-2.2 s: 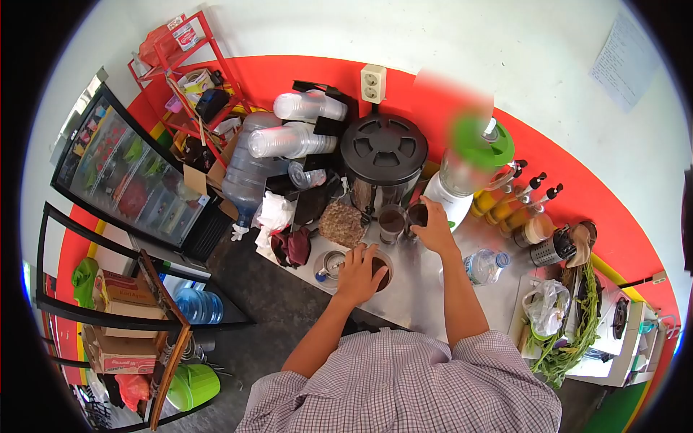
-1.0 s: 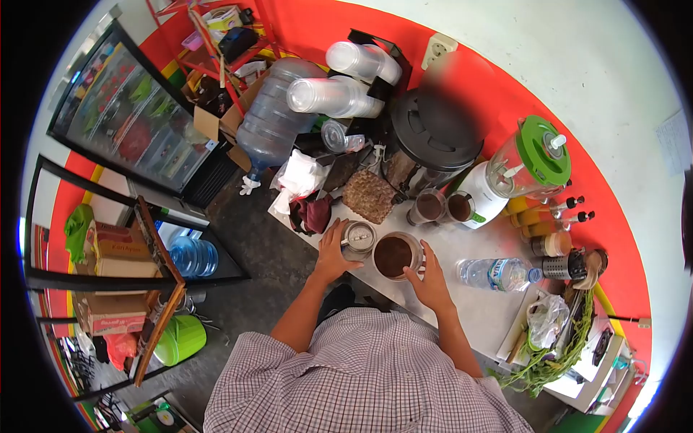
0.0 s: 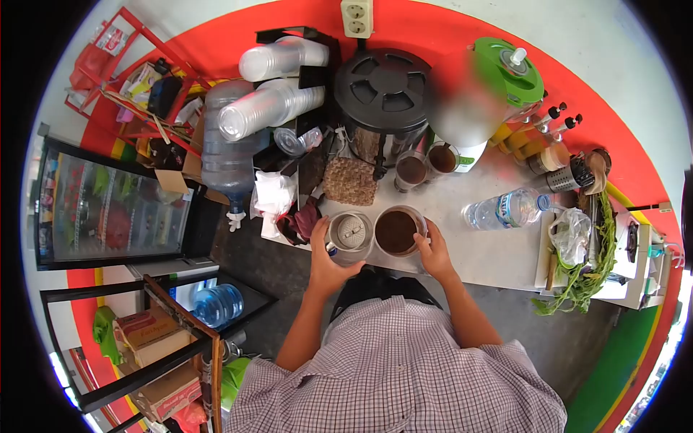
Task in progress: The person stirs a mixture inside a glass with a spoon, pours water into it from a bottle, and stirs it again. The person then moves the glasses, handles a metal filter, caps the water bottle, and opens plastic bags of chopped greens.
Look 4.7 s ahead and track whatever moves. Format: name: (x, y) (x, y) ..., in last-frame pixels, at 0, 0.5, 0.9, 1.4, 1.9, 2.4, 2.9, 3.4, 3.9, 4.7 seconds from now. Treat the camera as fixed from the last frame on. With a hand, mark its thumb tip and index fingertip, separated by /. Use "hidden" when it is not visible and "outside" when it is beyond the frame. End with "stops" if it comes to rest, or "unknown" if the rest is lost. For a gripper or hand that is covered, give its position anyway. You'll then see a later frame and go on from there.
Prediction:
metal coffee filter: (349, 232) (379, 220) (404, 219) stops
clear round plastic lid: (349, 238) (376, 228) (399, 226) (399, 228) (396, 227) stops
blue bottle cap: (331, 248) (361, 240) (384, 235) (384, 236) (380, 235) stops
left hand: (362, 263)/(328, 220) (384, 256)/(355, 205) (406, 254)/(384, 201) (401, 253)/(380, 203) (402, 253)/(381, 203) (384, 240)/(374, 222) (400, 259)/(369, 210) (397, 257)/(368, 207) (396, 257)/(366, 209) (391, 259)/(368, 205)
right hand: (415, 235)/(421, 218) (413, 231)/(418, 215) (424, 222)/(413, 213) (420, 230)/(414, 212) (416, 238)/(429, 204) (396, 238)/(415, 197) (391, 254)/(421, 197) (391, 260)/(419, 199) stops

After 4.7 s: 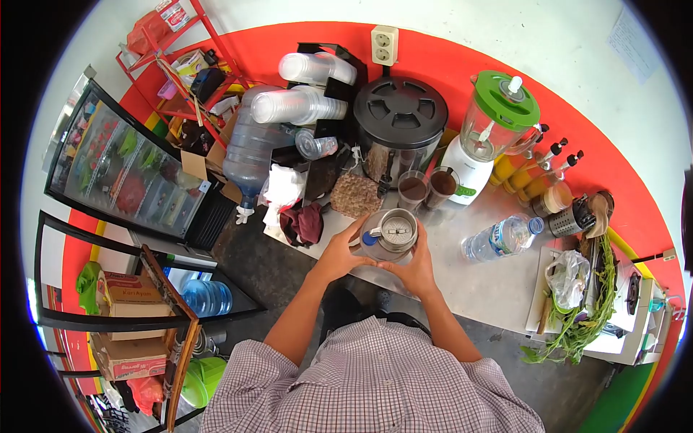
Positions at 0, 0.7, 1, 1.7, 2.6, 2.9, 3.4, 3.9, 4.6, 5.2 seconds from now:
metal coffee filter: (397, 229) (395, 231) (395, 235) (392, 244) (380, 244) (377, 241) (374, 236) (372, 229) stops
blue bottle cap: (369, 238) (366, 238) (366, 234) (371, 228) (397, 223) (404, 232) (403, 244) (394, 251) (389, 256) (389, 250)
left hand: (379, 267)/(367, 214) (371, 266)/(369, 213) (367, 267)/(366, 214) (372, 266)/(362, 222) (369, 260)/(360, 226) (371, 259)/(363, 229) (371, 266)/(360, 226) (367, 263)/(357, 228) (386, 266)/(372, 222) (386, 260)/(364, 227)
right hand: (377, 264)/(414, 219) (376, 266)/(412, 222) (382, 270)/(421, 226) (384, 276)/(406, 224) (384, 272)/(409, 219) (385, 271)/(408, 222) (383, 272)/(407, 220) (378, 270)/(411, 213) (368, 267)/(401, 215) (369, 266)/(394, 211)

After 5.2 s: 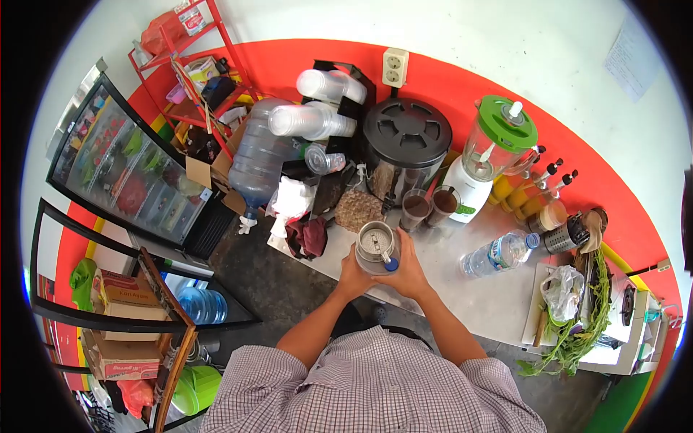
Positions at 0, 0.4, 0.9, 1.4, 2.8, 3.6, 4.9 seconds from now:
plastic jug of brown liquid: (377, 258) (375, 257) (350, 235) (360, 209) stops
metal coffee filter: (376, 240) (372, 241) (337, 223) (350, 192) (351, 183) stops
clear round plastic lid: (378, 250) (376, 251) (347, 230) (358, 202) (359, 194) stops
blue bottle cap: (392, 264) (393, 261) (398, 250) (411, 246) (416, 277) (435, 320) (537, 261)
maroon cloth: (309, 237) (309, 237) (309, 237) (309, 237) (335, 250) (409, 284) (327, 246)
left hand: (389, 274)/(368, 241) (387, 276)/(366, 242) (365, 256)/(336, 224) (371, 227)/(343, 206) (354, 267)/(340, 245) (402, 308)/(420, 296) (450, 258)/(458, 246)
right hand: (373, 279)/(399, 227) (383, 271)/(396, 250) (387, 253)/(397, 245) (401, 248)/(409, 242) (406, 278)/(413, 272) (426, 319)/(433, 316) (530, 261)/(541, 255)

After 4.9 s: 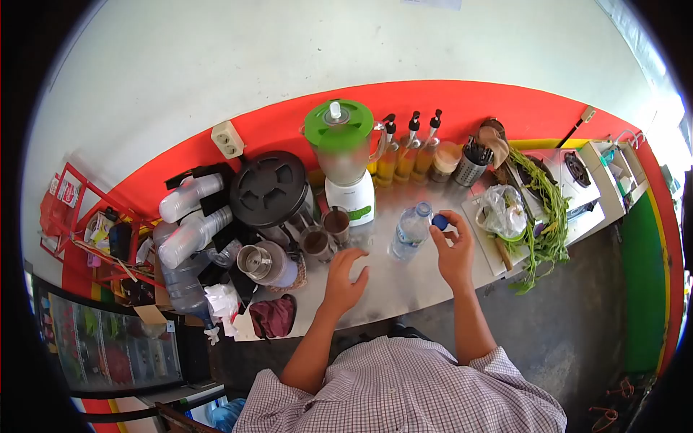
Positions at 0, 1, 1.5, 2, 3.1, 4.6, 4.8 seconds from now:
blue bottle cap: (440, 222) (422, 205) (422, 209) (424, 207) (433, 224) (232, 288) (235, 291)
clear plastic water bottle: (409, 232) (410, 225) (410, 227) (413, 225) (417, 246) (258, 302) (259, 303)
left hand: (363, 269)/(362, 256) (431, 235)/(413, 198) (429, 240)/(416, 199) (430, 240)/(419, 202) (436, 253)/(427, 213) (286, 325)/(267, 313) (285, 324)/(268, 311)
right hand: (432, 228)/(440, 214) (421, 221)/(415, 198) (420, 220)/(417, 202) (417, 220)/(414, 204) (410, 228)/(414, 228) (223, 289)/(231, 289) (224, 293)/(232, 291)

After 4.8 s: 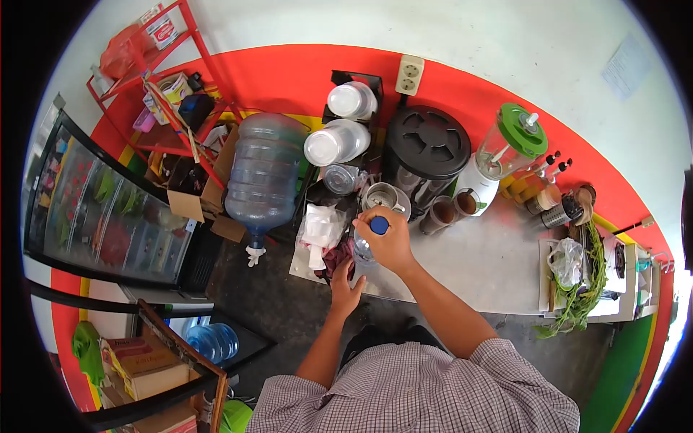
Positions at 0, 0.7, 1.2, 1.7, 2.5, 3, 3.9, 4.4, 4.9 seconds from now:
small plastic bag of brownish stems: (568, 272) (568, 272) (568, 272) (569, 273) (569, 279) (527, 277) (511, 280) (510, 282) (518, 285)
left hand: (364, 277)/(351, 257) (387, 285)/(388, 285) (482, 278)/(485, 278) (551, 275)/(554, 269) (577, 274)/(574, 268) (530, 274)/(528, 272) (518, 281)/(512, 275) (514, 279)/(509, 277) (518, 277)/(516, 279)
right hand: (355, 222)/(364, 223) (403, 252)/(413, 222) (506, 266)/(504, 264) (574, 274)/(579, 269) (582, 282)/(585, 278) (546, 281)/(546, 273) (520, 278)/(524, 273) (520, 280)/(525, 277) (532, 278)/(526, 281)

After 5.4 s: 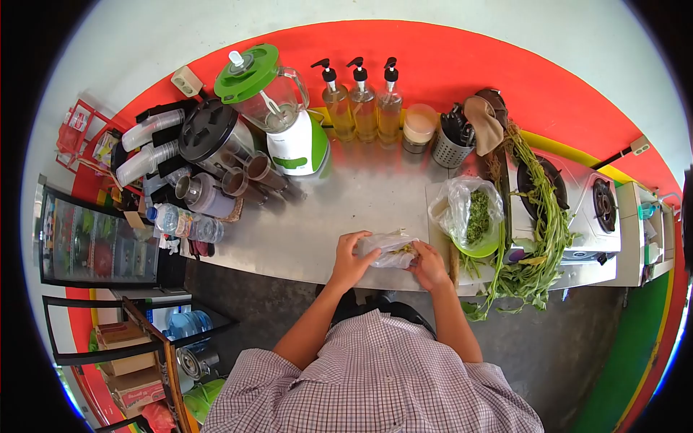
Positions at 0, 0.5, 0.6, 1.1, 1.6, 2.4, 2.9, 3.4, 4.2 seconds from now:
small plastic bag of brownish stems: (390, 251) (386, 236) (390, 233) (401, 183) (431, 164) stops
left hand: (376, 248)/(369, 235) (366, 226)/(365, 224) (373, 221)/(371, 219) (390, 193)/(383, 177) (423, 177)/(420, 154) (411, 191)/(408, 183) (469, 221)/(454, 192) (441, 234)/(448, 217) (459, 212)/(458, 207)
right hand: (414, 240)/(403, 242) (398, 241)/(402, 232) (401, 237)/(404, 231) (410, 192)/(419, 185) (422, 175)/(448, 171) (417, 196)/(443, 176) (482, 248)/(498, 242) (484, 242)/(503, 232) (507, 232)/(507, 233)

